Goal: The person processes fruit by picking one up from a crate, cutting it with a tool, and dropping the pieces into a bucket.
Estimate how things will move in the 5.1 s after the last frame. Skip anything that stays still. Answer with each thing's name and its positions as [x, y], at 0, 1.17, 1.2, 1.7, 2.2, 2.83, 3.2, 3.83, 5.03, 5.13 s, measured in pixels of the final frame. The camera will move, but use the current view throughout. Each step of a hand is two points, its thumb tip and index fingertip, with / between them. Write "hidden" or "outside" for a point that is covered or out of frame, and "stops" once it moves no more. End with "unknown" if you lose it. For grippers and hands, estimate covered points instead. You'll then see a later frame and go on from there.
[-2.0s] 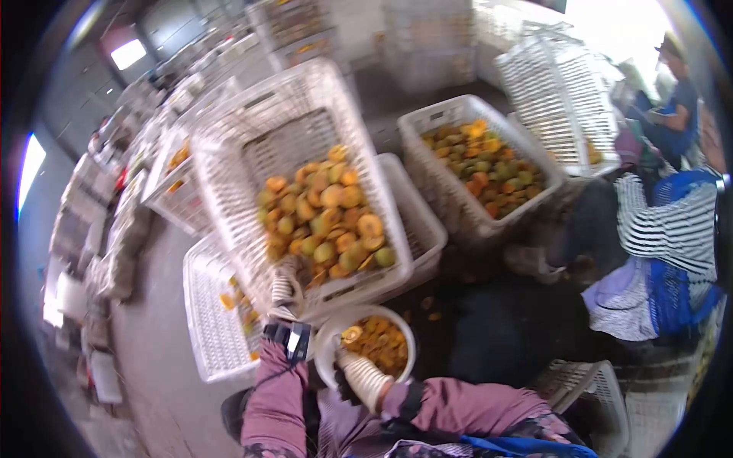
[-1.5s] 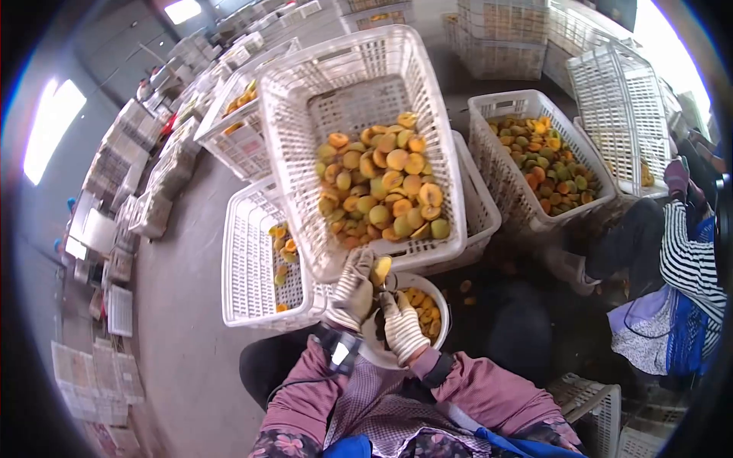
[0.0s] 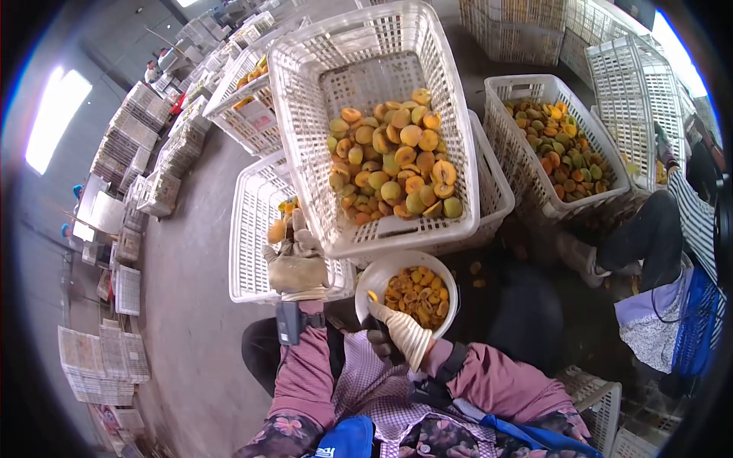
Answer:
metal pitting knife: [373, 305] hidden hidden [379, 287] [378, 274] [379, 289] [373, 308] [411, 263] [383, 296] [391, 289]
peach half: hidden hidden hidden [374, 261] [369, 265] [370, 278] [297, 244] hidden hidden hidden
peach half: hidden hidden hidden hidden hidden hidden hidden [374, 204] [285, 224] [281, 221]
left hand: [270, 242]/[291, 221] [359, 221]/[367, 210] [361, 223]/[374, 213] [360, 253]/[368, 250] [376, 266]/[367, 250] [349, 256]/[367, 266] [291, 242]/[302, 224] [373, 208]/[380, 197] [294, 230]/[321, 215] [348, 209]/[357, 202]
right hand: [373, 302]/[368, 326] [371, 299]/[369, 295] [370, 299]/[369, 297] [380, 291]/[384, 289] [377, 290]/[378, 287] [373, 297]/[371, 301] [376, 313]/[374, 334] [406, 272]/[395, 274] [388, 294]/[378, 319] [398, 284]/[385, 307]

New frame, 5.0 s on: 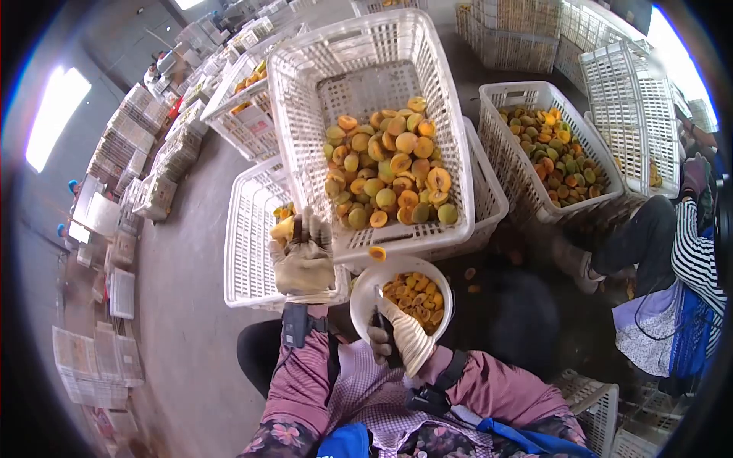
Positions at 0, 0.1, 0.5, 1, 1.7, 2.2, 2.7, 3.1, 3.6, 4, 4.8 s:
metal pitting knife: [378, 300] [386, 294] [394, 279] [383, 286] [359, 310] [388, 273] [377, 286] [377, 289] [372, 303] [367, 316] [409, 274]
peach half: hidden hidden hidden [376, 277] [304, 252] hidden hidden hidden hidden hidden hidden
peach half: hidden hidden hidden hidden hidden hidden [372, 277] [370, 283] [365, 289] [367, 302] hidden
left hand: [291, 235]/[317, 220] [344, 215]/[353, 208] [384, 220]/[387, 215] [366, 271]/[372, 261] [297, 257]/[320, 255] [376, 226]/[369, 213] [373, 279]/[365, 258] [360, 276]/[363, 265] [347, 273]/[364, 274] [371, 292]/[373, 287] [376, 211]/[377, 204]
right hand: [383, 298]/[373, 323] [393, 289]/[381, 311] [397, 279]/[384, 294] [381, 292]/[386, 288] [371, 307]/[365, 333] [390, 276]/[380, 296] [376, 292]/[382, 290] [373, 297]/[386, 297] [368, 309]/[380, 309] [356, 318]/[360, 322] [402, 281]/[393, 290]

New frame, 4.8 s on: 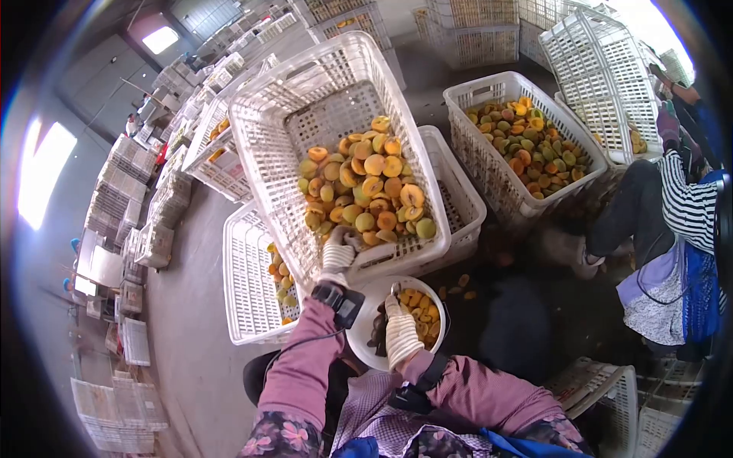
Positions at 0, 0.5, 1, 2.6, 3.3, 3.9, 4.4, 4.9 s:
metal pitting knife: [394, 294] [401, 284] [370, 304] [379, 291] [363, 317] [352, 327] [372, 326] [378, 305]
peach half: hidden [385, 218] [358, 298] hidden hidden hidden hidden hidden
peach half: hidden hidden hidden [368, 244] [354, 306] [343, 315] [257, 268] hidden
left hand: [355, 237]/[356, 230] [396, 234]/[395, 221] [331, 288]/[354, 282] [358, 244]/[363, 230] [341, 295]/[350, 293] [325, 305]/[332, 300] [326, 246]/[328, 237] [343, 237]/[346, 227]
right hand: [387, 302]/[381, 312] [398, 289]/[388, 297] [367, 311]/[366, 311] [374, 299]/[368, 301] [357, 326]/[363, 325] [346, 342]/[343, 342] [371, 327]/[363, 346] [378, 306]/[366, 323]

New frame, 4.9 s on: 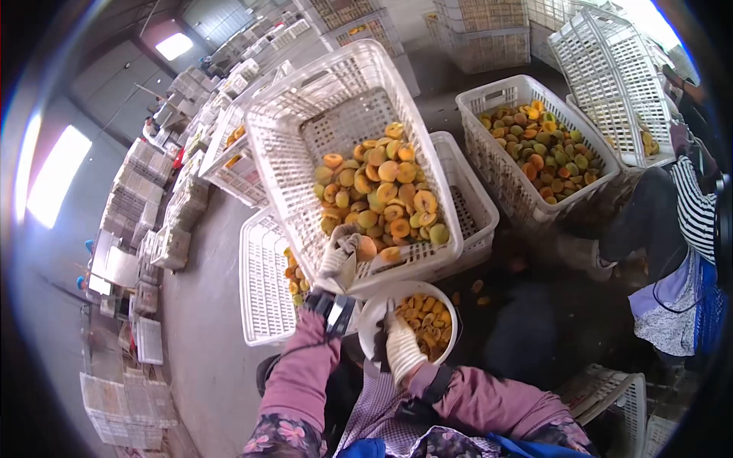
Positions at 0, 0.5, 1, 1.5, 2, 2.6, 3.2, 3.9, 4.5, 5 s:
metal pitting knife: [389, 309] [370, 324] [367, 325] [348, 347] [394, 308] [363, 326] [356, 343] [379, 342] [378, 336] [374, 335]
peach half: [364, 248] [364, 314] [357, 315] [343, 319] hidden hidden hidden hidden hidden hidden
peach half: hidden hidden hidden hidden hidden [357, 311] [342, 338] [338, 358] [363, 334] [363, 328]
left hand: [357, 242]/[359, 232] [356, 309]/[363, 300] [341, 305]/[359, 307] [343, 314]/[345, 304] [393, 251]/[393, 244] [343, 309]/[360, 302] [329, 327]/[341, 319] [320, 342]/[338, 345] [349, 318]/[353, 315] [353, 315]/[359, 309]
right hand: [390, 310]/[377, 327] [369, 331]/[380, 325] [364, 331]/[379, 325] [353, 352]/[355, 369] [395, 308]/[386, 329] [354, 339]/[366, 329] [351, 358]/[367, 345] [371, 353]/[383, 343] [372, 349]/[376, 337] [365, 355]/[369, 352]

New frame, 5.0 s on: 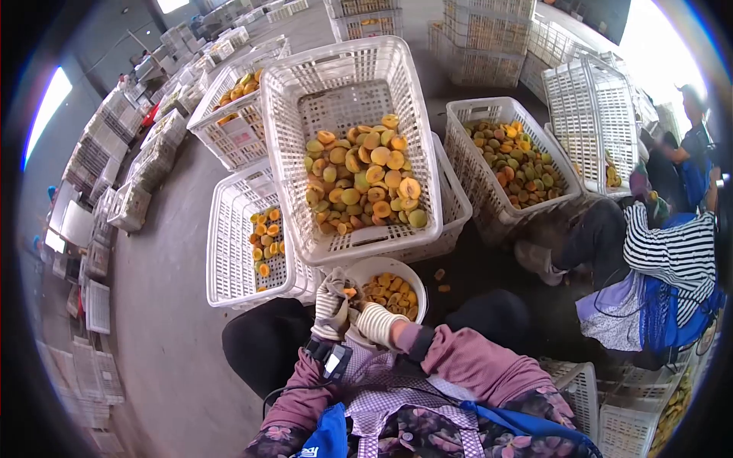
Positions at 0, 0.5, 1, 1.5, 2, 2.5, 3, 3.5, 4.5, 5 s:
metal pitting knife: [356, 302] [370, 268] [386, 253] [367, 253] [353, 264] [356, 278] [354, 286] [390, 241] [363, 256] [362, 273]
peach half: [349, 293] [252, 222] hidden hidden hidden hidden hidden hidden hidden hidden
peach half: hidden hidden hidden [354, 248] [341, 254] [348, 264] [357, 269] [271, 206] hidden hidden
peach half: hidden hidden hidden hidden hidden hidden hidden hidden [354, 245] [270, 222]
left hand: [342, 280]/[346, 275] [349, 196]/[352, 193] [356, 217]/[357, 208] [357, 245]/[358, 241] [324, 244]/[345, 244] [332, 250]/[350, 256] [344, 257]/[358, 265] [382, 211]/[386, 197] [346, 235]/[356, 236] [274, 226]/[291, 217]
right hand: [347, 320]/[349, 319] [368, 271]/[364, 289] [384, 257]/[377, 268] [362, 260]/[376, 260] [346, 270]/[363, 265] [352, 288]/[355, 287] [346, 290]/[352, 295] [387, 245]/[377, 260] [357, 262]/[367, 262] [363, 276]/[362, 295]

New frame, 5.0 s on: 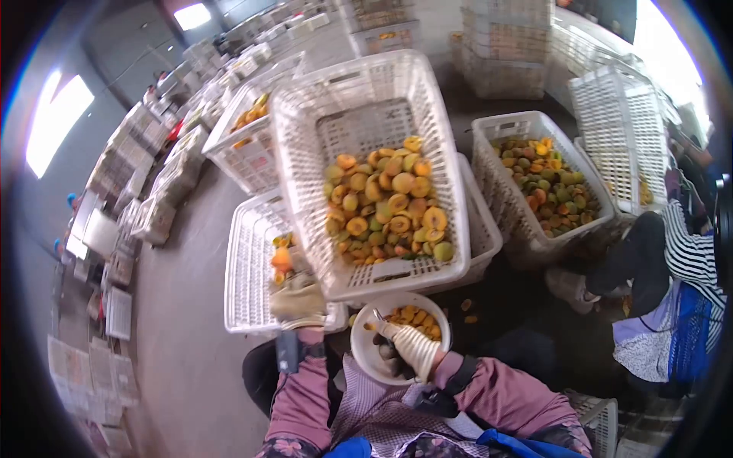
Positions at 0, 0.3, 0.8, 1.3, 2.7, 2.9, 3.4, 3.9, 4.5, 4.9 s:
metal pitting knife: [378, 318] [441, 275] [409, 279] [372, 306] [404, 273] [392, 278] [372, 309] [398, 310] [392, 287] [375, 308]
large orange peach half: [434, 219] [433, 211] [394, 257] [366, 293] hidden hidden hidden hidden hidden hidden
peach half: hidden hidden hidden hidden hidden [395, 268] [367, 297] [288, 250] hidden hidden
peach half: hidden hidden hidden hidden hidden hidden hidden hidden [392, 271] [367, 299]
left hand: [286, 264]/[303, 255] [427, 215]/[430, 198] [391, 257]/[394, 245] [356, 290]/[361, 280] [386, 240]/[386, 232] [379, 253]/[395, 253] [348, 281]/[368, 285] [381, 237]/[390, 236] [392, 263]/[398, 259] [368, 294]/[373, 290]
right hand: [379, 322]/[377, 341] [432, 278]/[422, 286] [402, 285]/[399, 286] [368, 311]/[377, 309] [397, 278]/[393, 286] [386, 288]/[391, 283] [365, 310]/[367, 311] [391, 313]/[384, 331] [386, 294]/[385, 301] [373, 315]/[383, 312]

